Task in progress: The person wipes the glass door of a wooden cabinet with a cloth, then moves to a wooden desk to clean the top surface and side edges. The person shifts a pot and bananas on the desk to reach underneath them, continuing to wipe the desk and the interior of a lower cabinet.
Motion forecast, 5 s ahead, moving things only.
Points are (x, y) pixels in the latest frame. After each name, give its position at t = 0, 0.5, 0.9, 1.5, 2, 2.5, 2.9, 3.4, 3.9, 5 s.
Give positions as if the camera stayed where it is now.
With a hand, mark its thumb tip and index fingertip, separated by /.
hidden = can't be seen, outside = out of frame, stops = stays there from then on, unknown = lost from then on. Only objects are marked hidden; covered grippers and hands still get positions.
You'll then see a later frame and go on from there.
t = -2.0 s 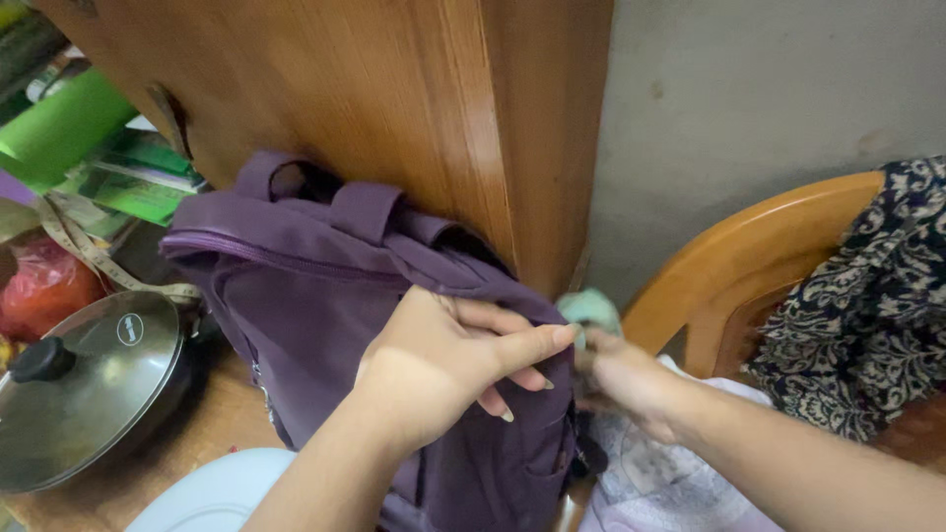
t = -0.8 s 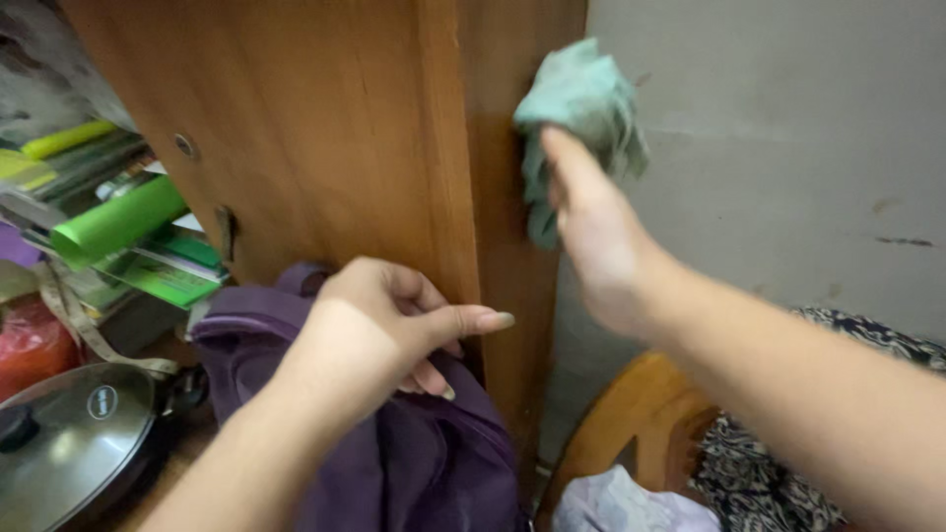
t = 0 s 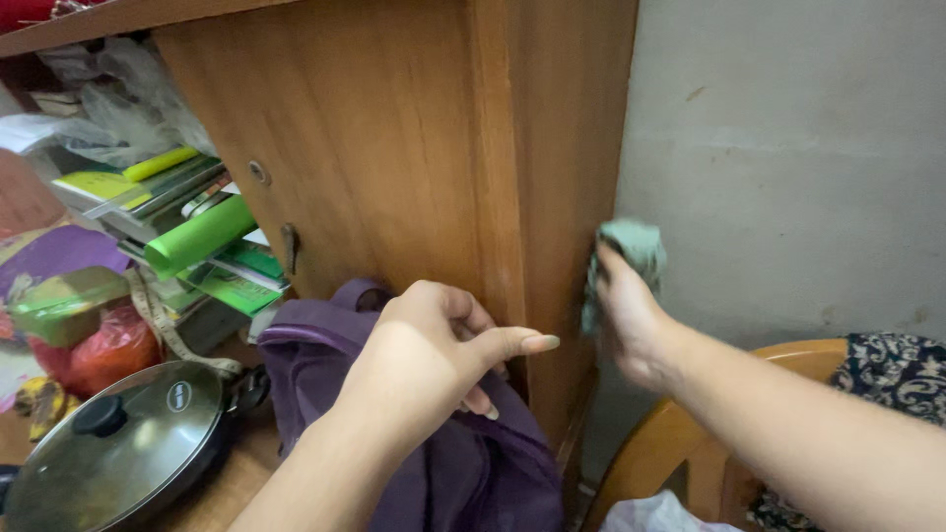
mint green cloth: (628, 259) (595, 365) outside outside outside outside outside outside outside outside
left hand: (551, 336)/(497, 367) (549, 343)/(492, 363) (494, 520)/(474, 490) outside outside outside outside outside outside outside
right hand: (601, 242)/(572, 264) (590, 355)/(564, 354) (620, 527)/(584, 526) outside outside outside outside outside outside outside

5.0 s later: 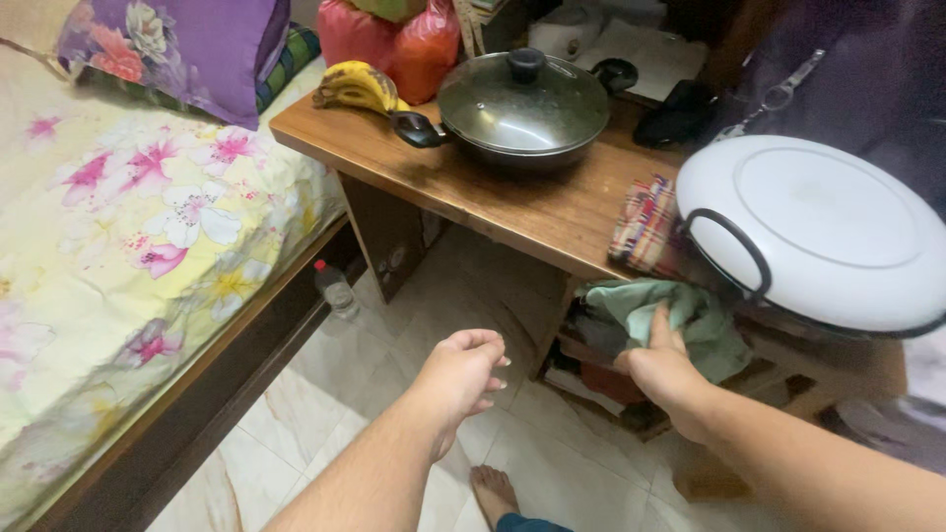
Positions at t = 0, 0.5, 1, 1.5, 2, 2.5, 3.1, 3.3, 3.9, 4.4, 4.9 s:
mint green cloth: (673, 319) (611, 290) (578, 229) (570, 211) (651, 175) (658, 159) (540, 210) (520, 214) (441, 198) (367, 160) (348, 136)
left hand: (499, 346)/(502, 343) (456, 249)/(461, 253) (425, 198)/(431, 215) (416, 181)/(397, 143) (436, 195)/(409, 169) (435, 193)/(409, 173) (425, 193)/(409, 160) (398, 191)/(402, 156) (311, 173)/(324, 144) (282, 156)/(291, 125) (276, 151)/(297, 121)
right hand: (619, 358)/(664, 301) (547, 347)/(574, 278) (521, 266)/(548, 225) (536, 214)/(558, 194) (583, 193)/(605, 168) (602, 182)/(633, 159) (508, 216)/(539, 201) (474, 221)/(512, 205) (397, 205)/(437, 185) (329, 188)/(358, 156) (309, 168)/(327, 140)

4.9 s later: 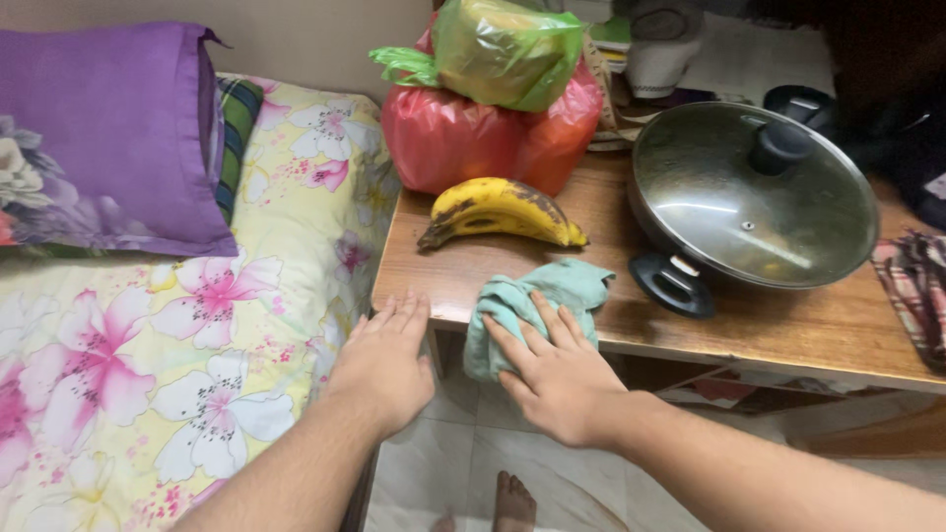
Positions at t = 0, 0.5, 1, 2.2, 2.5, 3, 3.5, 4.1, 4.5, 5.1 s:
mint green cloth: (535, 307) (508, 291) (571, 310) (567, 304) (522, 284) (547, 237) (538, 249) (427, 290) (515, 267) (509, 306)
bunch of two bananas: (500, 213) (500, 213) (500, 213) (492, 233) (413, 212) (373, 202) (389, 195) (411, 177) (441, 221) (472, 228)
left hand: (423, 359)/(418, 293) (422, 370)/(421, 295) (451, 255)/(403, 199) (502, 239)/(501, 262) (426, 215)/(440, 239) (377, 208)/(400, 227) (394, 195)/(414, 218) (414, 184)/(428, 212) (435, 243)/(435, 245) (457, 257)/(437, 220)
right hand: (506, 378)/(493, 316) (486, 335)/(484, 282) (556, 344)/(563, 290) (532, 346)/(537, 291) (488, 322)/(494, 274) (494, 251)/(546, 208) (493, 266)/(526, 223) (391, 325)/(393, 277) (468, 293)/(491, 250) (505, 365)/(479, 319)

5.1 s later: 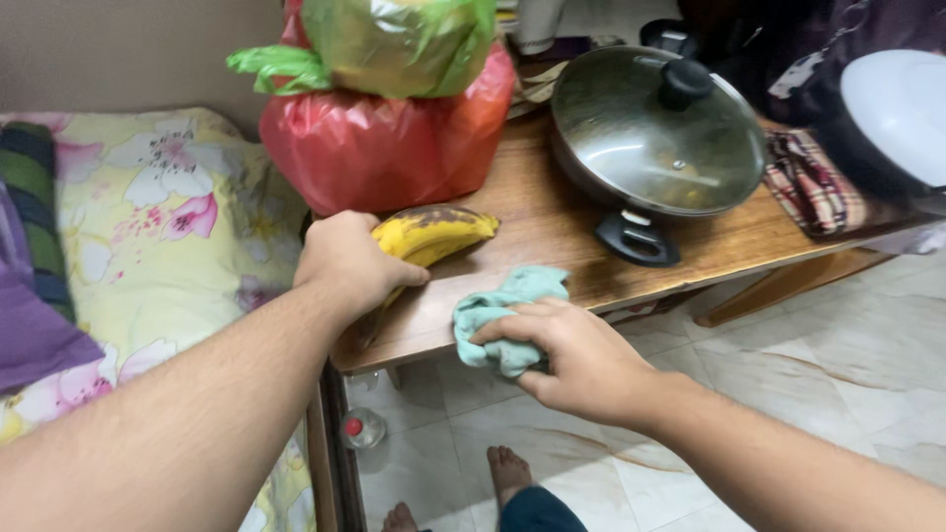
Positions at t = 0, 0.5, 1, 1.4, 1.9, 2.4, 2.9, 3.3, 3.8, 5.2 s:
mint green cloth: (506, 318) (552, 321) (544, 335) (557, 294) (665, 306) (858, 266) (863, 232) (851, 206) (836, 188) (809, 79)
bunch of two bananas: (421, 241) (416, 235) (415, 240) (423, 231) (399, 239) stops
black pot with glass lid: (658, 133) (658, 133) (658, 133) (658, 133) (658, 133) (658, 133) (652, 141) (639, 182) (594, 211) (589, 208)
left hand: (423, 281)/(381, 246) (407, 298)/(348, 257) (404, 320)/(355, 274) (434, 314)/(365, 226) (539, 222)/(488, 205) (650, 216)/(599, 244) (680, 248)/(625, 260) (651, 299)/(559, 275) (554, 328)/(480, 268) (704, 142)/(656, 91)
right hand: (524, 380)/(479, 343) (565, 366)/(529, 314) (553, 373)/(519, 316) (552, 327)/(527, 266) (656, 275)/(616, 251) (870, 218)/(821, 219) (898, 180)/(847, 191) (887, 161)/(835, 172) (865, 142)/(818, 155) (826, 58)/(813, 39)

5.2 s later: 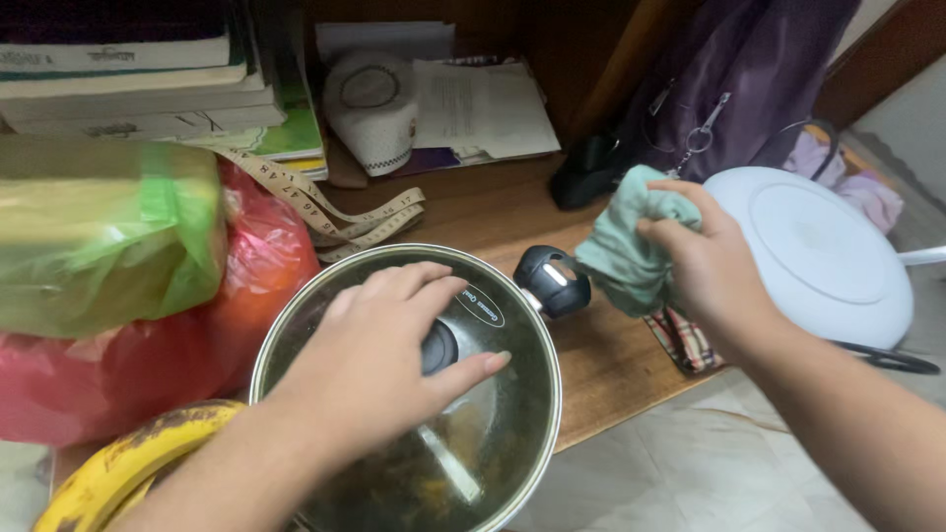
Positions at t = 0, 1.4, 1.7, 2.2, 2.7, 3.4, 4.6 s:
mint green cloth: (636, 244) (468, 212) (507, 215) (554, 223) (578, 254) (412, 188) (608, 354)
black pot with glass lid: (405, 396) (431, 363) (433, 382) (432, 386) (436, 390) (438, 388) (435, 371)
left hand: (491, 365)/(453, 279) (471, 295)/(433, 249) (469, 295)/(433, 255) (468, 298)/(435, 255) (469, 299)/(434, 255) (466, 293)/(436, 248) (411, 277)/(379, 260)
right hand: (646, 228)/(637, 198) (463, 242)/(431, 210) (507, 247)/(479, 214) (561, 290)/(524, 236) (566, 315)/(542, 283) (443, 270)/(414, 254) (605, 376)/(575, 329)

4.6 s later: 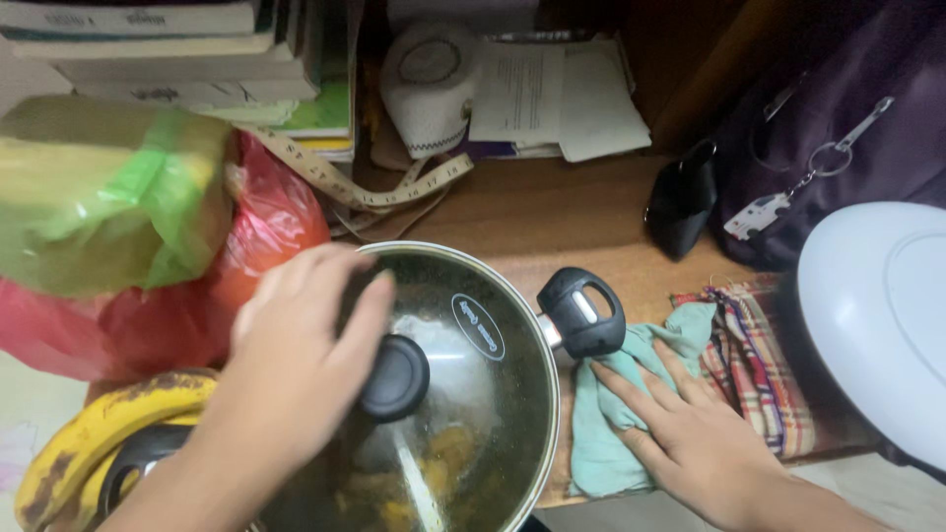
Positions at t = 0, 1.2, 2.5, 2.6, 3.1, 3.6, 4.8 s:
mint green cloth: (633, 406) (620, 378) (696, 380) (673, 410) (656, 376) (382, 456) (307, 529)
bunch of two bananas: (106, 436) (106, 436) (106, 436) (106, 436) (106, 436) (106, 436) (321, 381)
black pot with glass lid: (392, 402) (397, 417) (550, 296) (552, 297) (548, 271) (541, 274) (541, 274)
left hand: (380, 294)/(360, 266) (215, 414)/(181, 463) (381, 265)/(361, 276) (383, 268)/(362, 278) (393, 275)/(372, 279) (251, 359)/(240, 355) (284, 448)/(251, 397)
right hand: (623, 432)/(600, 368) (591, 299)/(588, 317) (720, 341)/(685, 332) (711, 389)/(665, 371) (707, 368)/(655, 339) (416, 390)/(353, 421) (296, 468)/(300, 439)

